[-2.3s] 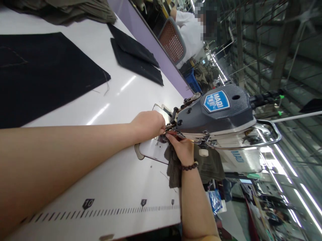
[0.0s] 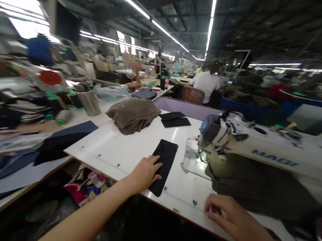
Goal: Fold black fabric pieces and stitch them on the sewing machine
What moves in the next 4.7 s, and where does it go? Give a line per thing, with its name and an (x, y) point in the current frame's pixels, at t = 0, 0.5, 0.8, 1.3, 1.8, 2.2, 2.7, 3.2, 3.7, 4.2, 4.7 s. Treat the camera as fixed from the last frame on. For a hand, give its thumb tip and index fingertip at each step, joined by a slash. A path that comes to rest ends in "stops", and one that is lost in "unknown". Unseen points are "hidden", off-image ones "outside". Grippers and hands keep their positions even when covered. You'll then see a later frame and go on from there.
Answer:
folded black fabric piece: (163, 166) (173, 184) (180, 179) (166, 180) (170, 161) (172, 159) (172, 157) (172, 157) (172, 157) (172, 157) (175, 155)
left hand: (160, 176)/(163, 165) (172, 192)/(178, 182) (184, 187)/(184, 182) (174, 161)/(172, 160) (181, 177)/(180, 174) (194, 172)/(194, 165) (197, 170)/(194, 162) stops
right hand: (208, 213)/(206, 216) (201, 203)/(198, 203) (204, 184)/(205, 186) (204, 165)/(207, 169) (209, 166)/(212, 169) (200, 174)/(201, 169) (200, 173)/(201, 166) (200, 172)/(201, 165) (201, 172)/(201, 165) (201, 172)/(201, 168) (202, 173)/(203, 173)

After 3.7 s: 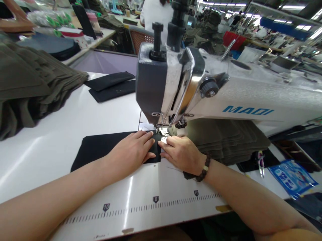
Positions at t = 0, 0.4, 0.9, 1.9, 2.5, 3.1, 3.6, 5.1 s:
folded black fabric piece: (118, 147) (118, 148) (120, 145) (123, 126) (123, 124) (108, 171) (110, 171) (146, 133)
right hand: (160, 154)/(160, 145) (159, 157)/(160, 149) (159, 160)/(162, 155) (159, 150)/(160, 143) (160, 150)/(161, 144) (163, 152)/(157, 148) (165, 155)/(160, 154) (162, 157)/(161, 151)

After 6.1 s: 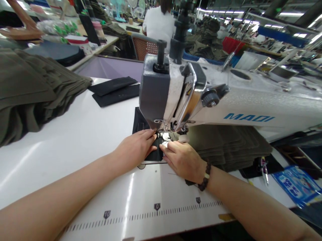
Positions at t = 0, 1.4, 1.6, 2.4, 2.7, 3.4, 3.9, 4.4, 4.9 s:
folded black fabric piece: (146, 130) (143, 121) (142, 119) (138, 116) (132, 120) (120, 130) (123, 130) (119, 141) (119, 147)
left hand: (156, 146)/(157, 137) (154, 142)/(155, 143) (154, 139)/(156, 140) (154, 138)/(155, 136) (154, 141)/(154, 137) (153, 142)/(152, 140) (154, 143)/(153, 141) (156, 146)/(154, 146) (156, 149)/(154, 148)
right hand: (162, 158)/(160, 148) (161, 154)/(160, 145) (160, 154)/(160, 144) (179, 132)/(178, 143) (184, 127)/(182, 137) (184, 125)/(184, 137) stops

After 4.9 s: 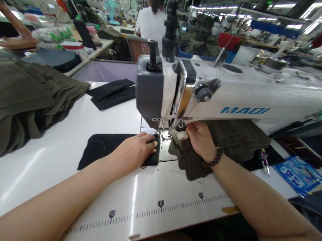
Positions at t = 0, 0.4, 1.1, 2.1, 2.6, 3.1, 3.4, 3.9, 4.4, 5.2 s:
folded black fabric piece: (120, 148) (120, 152) (124, 153) (123, 151) (121, 147) (124, 136) (124, 131) (120, 126) (125, 97) (125, 97)
olive and black fabric piece: (225, 135) (225, 135) (225, 135) (225, 135) (225, 135) (225, 135) (225, 135) (225, 135) (225, 135) (228, 143)
left hand: (156, 147)/(155, 147) (157, 150)/(155, 150) (160, 156)/(158, 152) (157, 155)/(157, 153) unknown
right hand: (184, 122)/(183, 135) (163, 156)/(160, 149) (163, 158)/(163, 153) (162, 159)/(163, 153) (161, 165)/(162, 157) (160, 157)/(161, 146) (160, 156)/(160, 146) (161, 156)/(159, 145) (171, 151)/(165, 148) (200, 141)/(199, 147)

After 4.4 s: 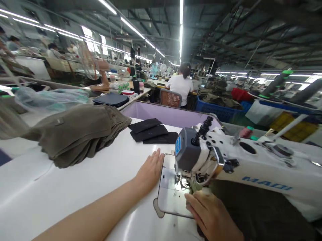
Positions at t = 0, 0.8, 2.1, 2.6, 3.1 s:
olive and black fabric piece: (252, 208) (259, 217) outside (160, 231) (154, 226)
left hand: (156, 166)/(163, 156) (164, 224)/(168, 216) outside (124, 229)/(125, 222) (120, 237)/(126, 210)
right hand: (193, 203)/(186, 198) (224, 200)/(223, 209) unknown

